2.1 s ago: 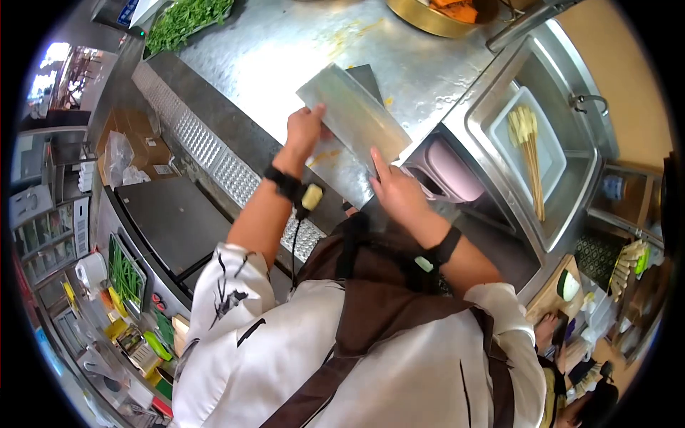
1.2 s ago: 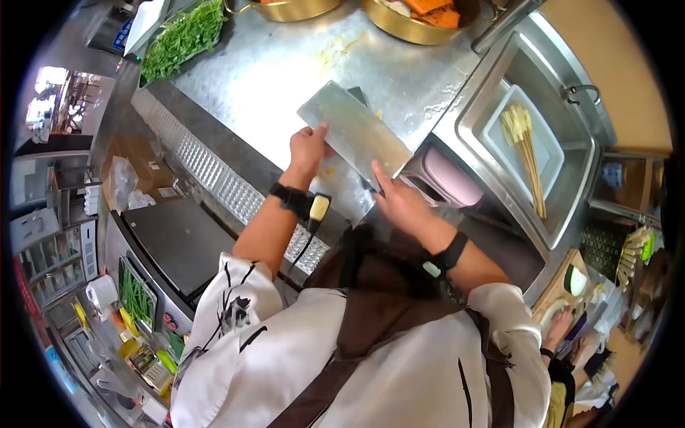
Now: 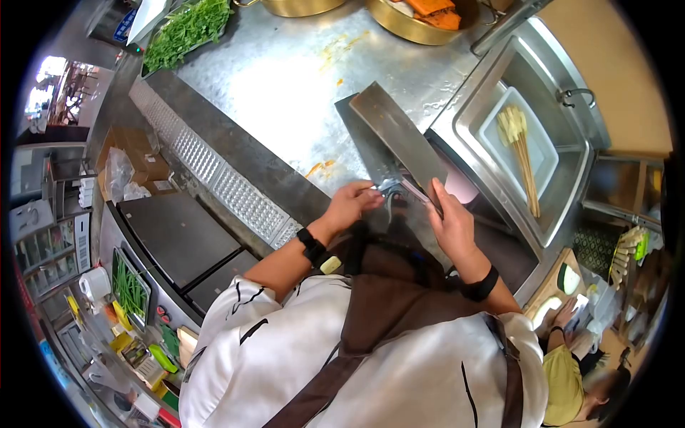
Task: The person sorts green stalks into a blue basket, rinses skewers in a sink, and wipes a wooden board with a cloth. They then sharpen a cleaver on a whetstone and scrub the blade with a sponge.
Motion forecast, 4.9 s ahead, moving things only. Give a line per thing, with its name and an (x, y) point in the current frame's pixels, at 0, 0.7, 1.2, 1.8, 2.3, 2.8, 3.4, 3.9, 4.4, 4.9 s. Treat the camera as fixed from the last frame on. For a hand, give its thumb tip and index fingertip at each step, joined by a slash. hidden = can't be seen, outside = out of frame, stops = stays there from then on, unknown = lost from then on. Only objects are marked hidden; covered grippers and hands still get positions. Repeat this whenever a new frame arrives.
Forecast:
wooden-handled cleaver: (399, 137) (362, 144) (353, 145) (358, 136) (340, 127) (307, 170) (410, 102) (465, 99) (478, 97) (493, 112)
dark gray whetstone: (364, 134) (364, 134) (364, 134) (364, 134) (364, 134) (369, 127) (482, 86) (483, 59) stops
left hand: (372, 188)/(376, 182) (343, 208)/(347, 205) (291, 156)/(290, 148) (363, 191)/(368, 183) (379, 155)/(374, 136) (348, 187)/(333, 165) (421, 134)/(417, 122) (470, 136)/(464, 127) (488, 134)/(482, 122) (495, 145)/(494, 139)
right hand: (429, 206)/(437, 177) (389, 195)/(397, 165) (382, 191)/(387, 159) (381, 184)/(393, 156) (435, 141)/(450, 119) (388, 155)/(395, 129) (473, 112)/(483, 109) (495, 103)/(491, 107) (511, 115)/(505, 117) (483, 107)/(471, 75)

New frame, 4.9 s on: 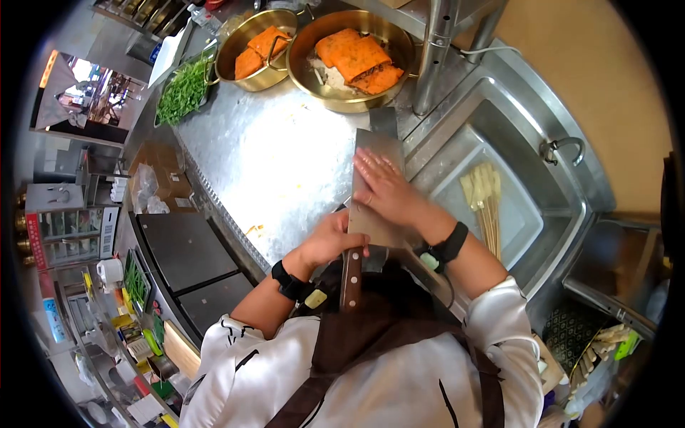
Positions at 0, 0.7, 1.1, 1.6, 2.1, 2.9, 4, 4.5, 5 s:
wooden-handled cleaver: (375, 198) (380, 196) (378, 192) (372, 194) (373, 193) (393, 218) (399, 194) (395, 204) (379, 202)
steel wool scrubber: (442, 241) (445, 240) (435, 241) (462, 236) (457, 217) (414, 155) (377, 238) (425, 191) (452, 217)
left hand: (366, 236)/(370, 229) (364, 252)/(371, 224) (356, 239)/(363, 223) (359, 240)/(361, 221) (362, 240)/(365, 222) (364, 268)/(374, 246) (376, 250)/(384, 230) (372, 253)/(382, 232) (359, 259)/(367, 231)
right hand: (355, 195)/(356, 156) (447, 229)/(443, 226) (440, 250)/(435, 242) (466, 221)/(467, 221) (453, 212)/(461, 210) (416, 156)/(417, 145) (384, 248)/(385, 226) (428, 195)/(435, 179) (456, 215)/(462, 209)

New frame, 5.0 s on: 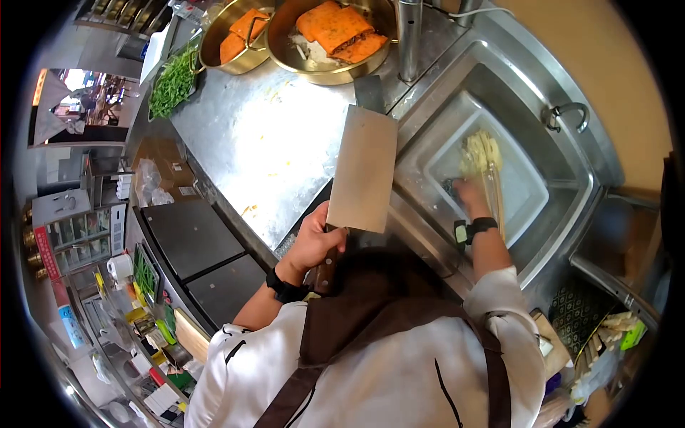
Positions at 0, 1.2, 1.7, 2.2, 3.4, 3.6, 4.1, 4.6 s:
wooden-handled cleaver: (363, 173) (369, 179) (375, 180) (346, 171) (387, 173) (389, 159) (396, 175) (384, 194)
steel wool scrubber: (452, 187) (423, 137) (443, 141) hidden (413, 133) (376, 182) (353, 178) (423, 149)
left hand: (344, 234)/(352, 205) (335, 238)/(345, 209) (333, 225)/(334, 183) (349, 238)/(355, 235) (392, 241)/(383, 235) (392, 239)/(400, 231) (389, 256)/(388, 252) (386, 266)/(381, 263)
right hand: (456, 185)/(462, 179) (415, 136)/(424, 139) (441, 123)/(432, 131) (458, 187)/(466, 182) (423, 141)/(422, 123) (373, 201)/(362, 180) (369, 183)/(363, 163) (425, 152)/(434, 138)

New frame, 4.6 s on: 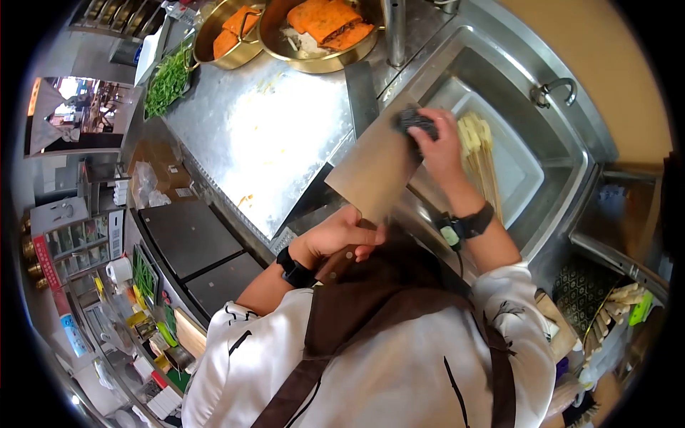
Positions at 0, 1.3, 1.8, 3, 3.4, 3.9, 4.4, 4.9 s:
wooden-handled cleaver: (377, 166) (363, 158) (372, 142) (348, 143) (361, 131) (371, 159) (351, 167) (316, 176)
steel wool scrubber: (413, 123) (374, 153) (339, 172) (458, 182) (364, 176) (419, 122) (460, 185) (400, 178)
left hand: (383, 238)/(378, 236) (375, 234)/(368, 229) (377, 228)/(368, 226) (366, 215)/(357, 215) (377, 209)/(368, 209) (376, 243)/(363, 238) (361, 239)/(351, 245) (336, 246)/(345, 213)
right hand: (415, 126)/(423, 112) (381, 159)/(382, 140) (352, 172)/(344, 153) (460, 182)/(464, 177) (375, 178)/(374, 154) (420, 123)/(425, 109) (460, 183)/(465, 180) (404, 172)/(406, 165)

